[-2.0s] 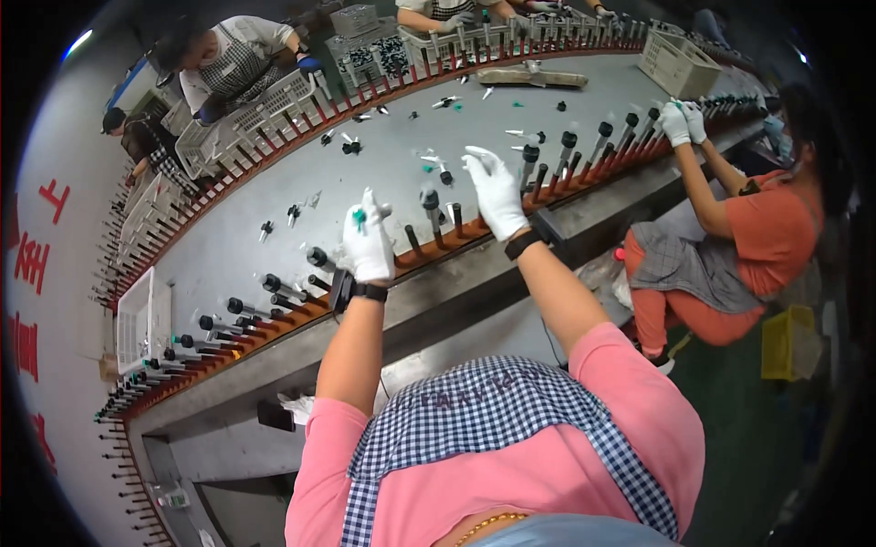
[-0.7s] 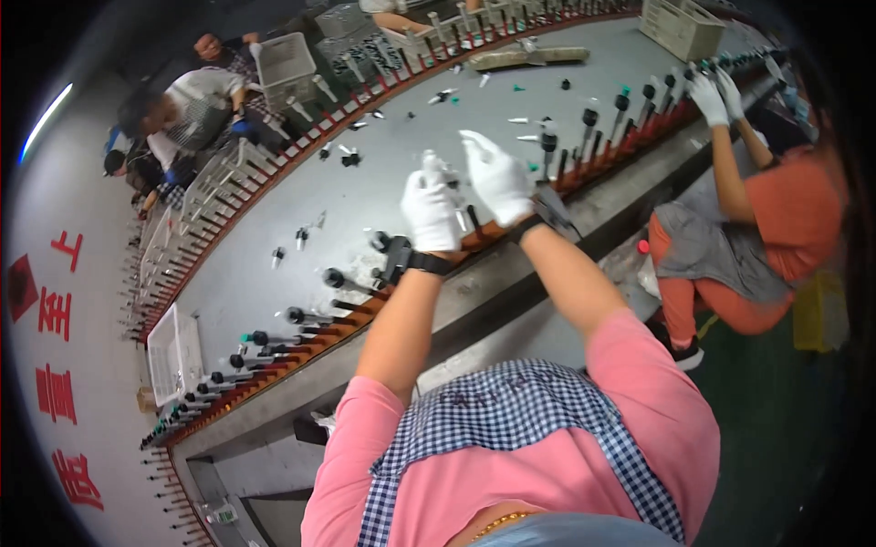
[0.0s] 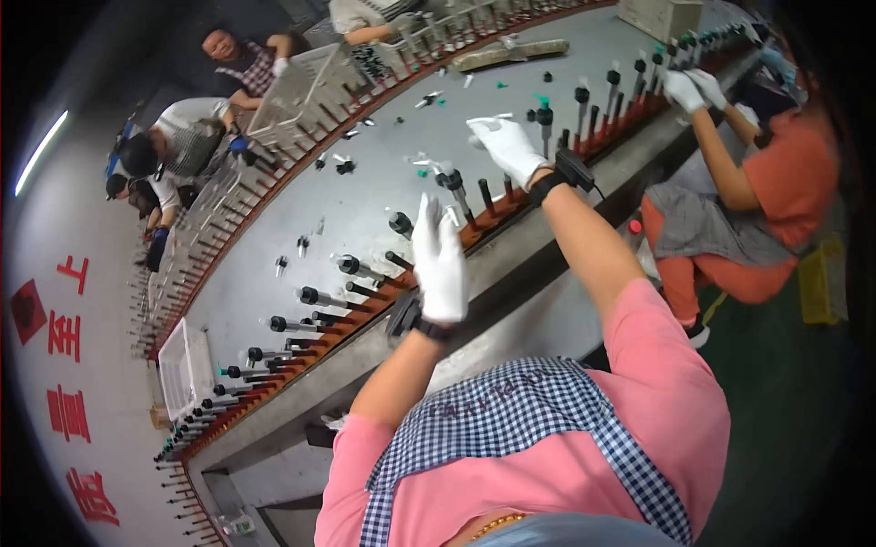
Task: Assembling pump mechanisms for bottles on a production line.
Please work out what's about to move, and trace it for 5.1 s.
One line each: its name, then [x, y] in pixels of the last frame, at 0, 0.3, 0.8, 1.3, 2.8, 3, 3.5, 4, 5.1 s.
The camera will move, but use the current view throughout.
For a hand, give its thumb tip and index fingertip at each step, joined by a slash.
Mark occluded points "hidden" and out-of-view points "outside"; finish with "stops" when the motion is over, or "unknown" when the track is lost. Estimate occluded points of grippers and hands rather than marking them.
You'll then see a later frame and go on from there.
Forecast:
pump with green head: [545, 120] [545, 120] [545, 120] [439, 185] [292, 302] [292, 302] [292, 302] [292, 302] hidden
pump with green head: hidden hidden [625, 83] [625, 83] [625, 83] [465, 156] [416, 193] [363, 258] [363, 258]
pump with green head: hidden hidden hidden hidden [568, 104] [568, 104] [568, 104] [475, 151] [366, 254]
pump with green head: hidden hidden hidden hidden hidden [616, 85] [616, 85] [616, 85] [457, 167]
pump with green head: hidden hidden hidden hidden hidden [635, 74] [635, 74] [635, 74] [504, 128]
left hand: [443, 220]/[429, 203] [421, 181]/[433, 192] [448, 256]/[438, 238] [441, 172]/[451, 183] [460, 236]/[448, 214] [473, 158]/[459, 144] [421, 193]/[404, 182] [476, 148]/[458, 134] [447, 143]/[467, 170]
right hand: [481, 127]/[481, 122] [449, 151]/[447, 154] [519, 149]/[527, 127] [471, 150]/[466, 155] [531, 130]/[540, 109] [493, 119]/[487, 113] [469, 170]/[473, 150] [486, 115]/[482, 108] [477, 122]/[472, 117]

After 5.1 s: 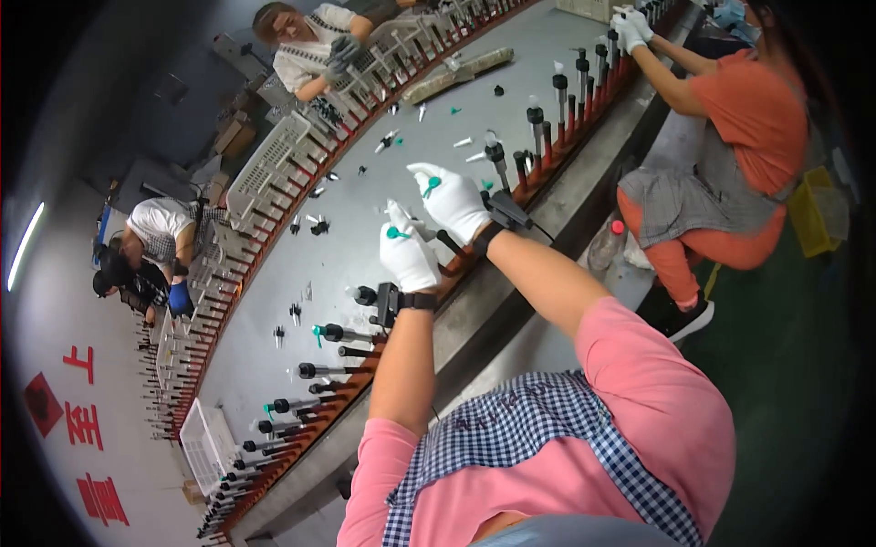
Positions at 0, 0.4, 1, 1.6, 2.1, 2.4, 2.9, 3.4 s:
pump with green head: [397, 235] [376, 283] [376, 283] [376, 283] [376, 283] hidden hidden hidden
pump with green head: [434, 185] [273, 405] [273, 405] [273, 405] [273, 405] [273, 405] [273, 405] hidden
pump with black head: hidden hidden [518, 124] [518, 124] [400, 213] [397, 248] [356, 315] [356, 315]
left hand: [386, 207]/[413, 227] [391, 297]/[380, 283] [377, 223]/[396, 233] [430, 303]/[416, 283] [367, 233]/[387, 245] [372, 279]/[362, 269] [395, 239]/[397, 240] [378, 303]/[364, 289]
right hand: [413, 175]/[408, 170] [450, 247]/[449, 224] [409, 185]/[402, 179] [468, 183]/[477, 158] [388, 213]/[383, 208] [416, 253]/[415, 229] [405, 193]/[406, 210] [442, 254]/[442, 230]

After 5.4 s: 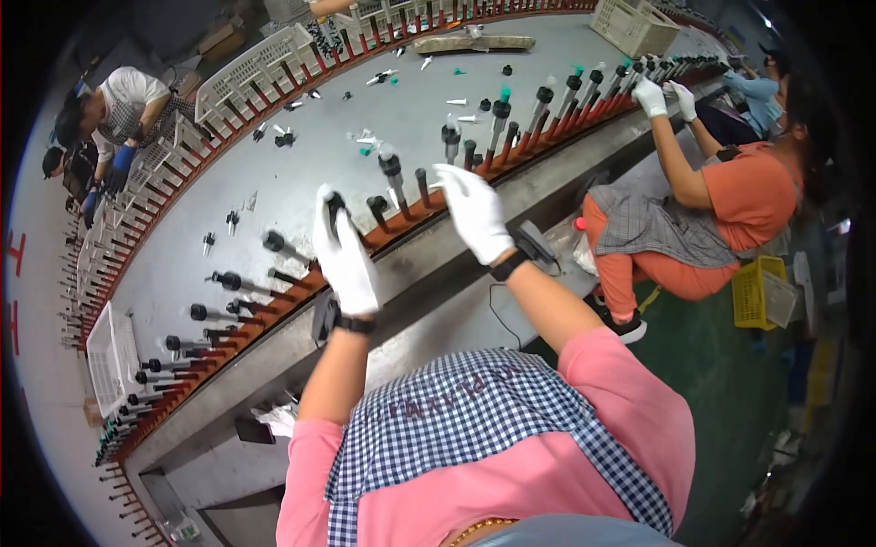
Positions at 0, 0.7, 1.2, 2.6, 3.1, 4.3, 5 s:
pump with green head: [501, 111] [404, 138] [361, 189] [361, 189] [361, 189] hidden hidden
pump with green head: [574, 85] [574, 85] [473, 108] [307, 224] [307, 224] [307, 224] hidden
pump with green head: hidden [588, 77] [588, 77] [426, 139] [362, 182] stops
pump with green head: hidden hidden hidden [599, 85] [599, 85] [433, 122] [377, 178]
left hand: [349, 215]/[341, 202] [355, 165]/[364, 172] [400, 217]/[391, 193] [358, 167]/[365, 170] [413, 185]/[398, 162] [388, 143]/[396, 151] [438, 161]/[425, 139]
right hand: [439, 171]/[437, 156] [386, 137]/[380, 140] [462, 116]/[464, 107] [408, 135]/[404, 135] [457, 110]/[454, 108] [409, 127]/[406, 137] [470, 99]/[468, 94]

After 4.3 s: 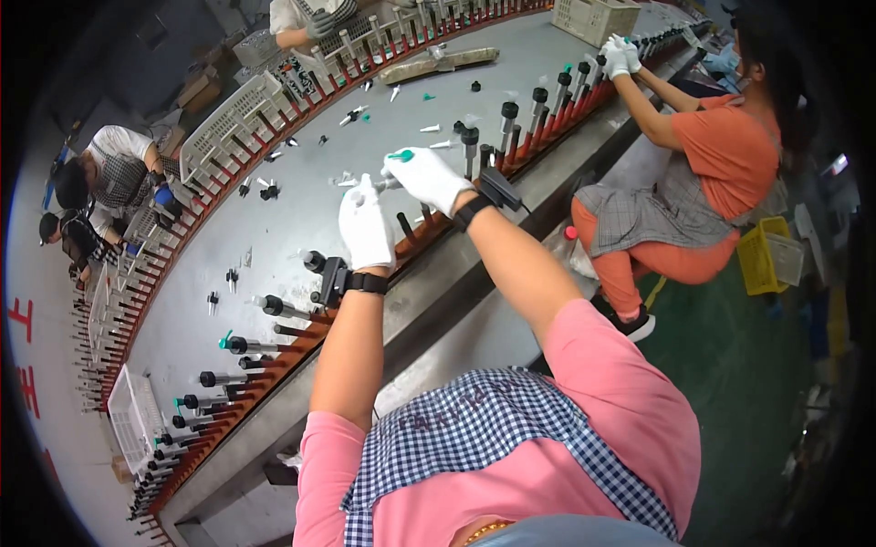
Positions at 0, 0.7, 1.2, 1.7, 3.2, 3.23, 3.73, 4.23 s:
pump with green head: [402, 159] [360, 219] [360, 219] [360, 219] hidden hidden hidden hidden
pump with green head: [564, 81] [564, 81] [564, 81] [454, 124] [294, 277] stops
pump with green head: hidden hidden hidden hidden [491, 119] [491, 119] [426, 137] [230, 348]
left hand: [368, 183]/[377, 188] [416, 194]/[401, 173] [363, 190]/[370, 194] [409, 203]/[395, 182] [354, 244]/[352, 234] [356, 256]/[353, 244] [385, 161]/[396, 174] [393, 275]/[384, 255]
right hand: [387, 163]/[386, 171] [441, 125]/[440, 119] [387, 163]/[385, 165] [437, 133]/[435, 130] [439, 185]/[441, 169] [453, 184]/[455, 166] [413, 133]/[406, 146] [480, 160]/[488, 140]

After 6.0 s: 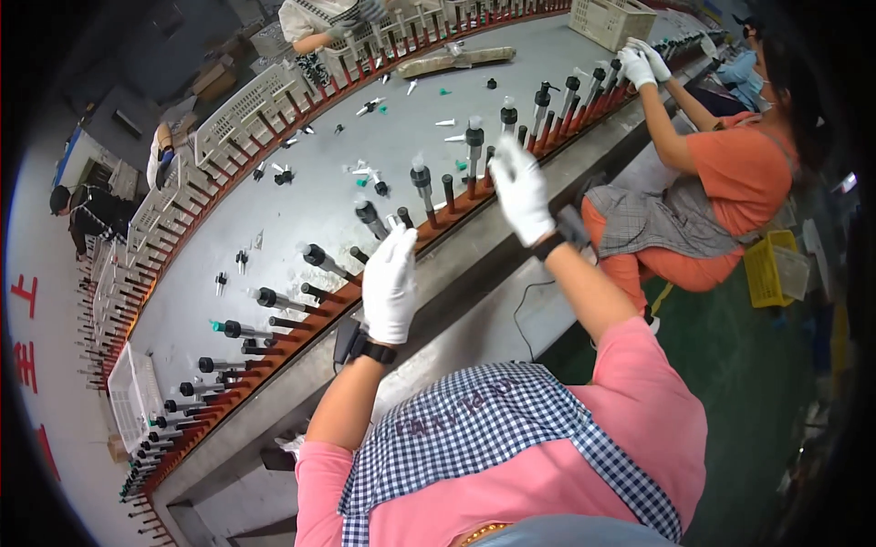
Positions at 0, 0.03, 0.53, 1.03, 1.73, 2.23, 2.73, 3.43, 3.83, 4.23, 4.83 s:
left hand: [401, 239]/[403, 216] [410, 241]/[412, 217] [439, 125]/[444, 133] [361, 190]/[370, 193] [399, 152]/[394, 148] [340, 216]/[347, 218] [388, 202]/[384, 193] [384, 270]/[380, 253] [370, 172]/[379, 177] [348, 239]/[333, 224] [373, 192]/[377, 195]
right hand: [481, 163]/[493, 136] [486, 148]/[507, 119] [443, 107]/[437, 110] [381, 166]/[383, 176] [413, 122]/[416, 111] [387, 185]/[382, 176] [415, 145]/[417, 141] [472, 155]/[478, 139] [394, 140]/[394, 156] [410, 206]/[416, 183] [383, 158]/[379, 162]

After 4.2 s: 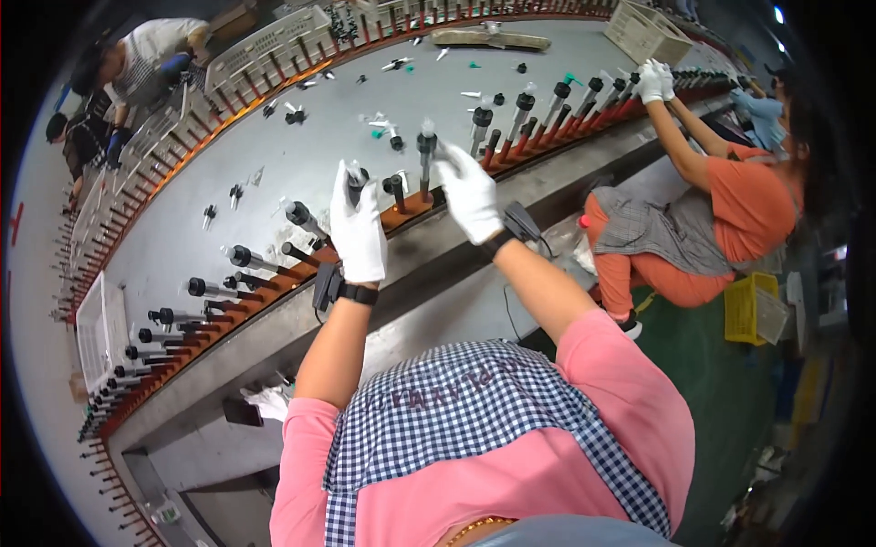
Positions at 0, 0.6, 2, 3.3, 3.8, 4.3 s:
left hand: [369, 187]/[354, 168] [407, 141]/[408, 146] [357, 200]/[348, 188] [428, 185]/[419, 160] [385, 174]/[389, 152] [430, 163]/[441, 131]
right hand: [437, 166]/[446, 144] [422, 111]/[414, 115] [443, 177]/[446, 164] [462, 117]/[455, 101] [430, 158]/[422, 140] [452, 108]/[441, 96]

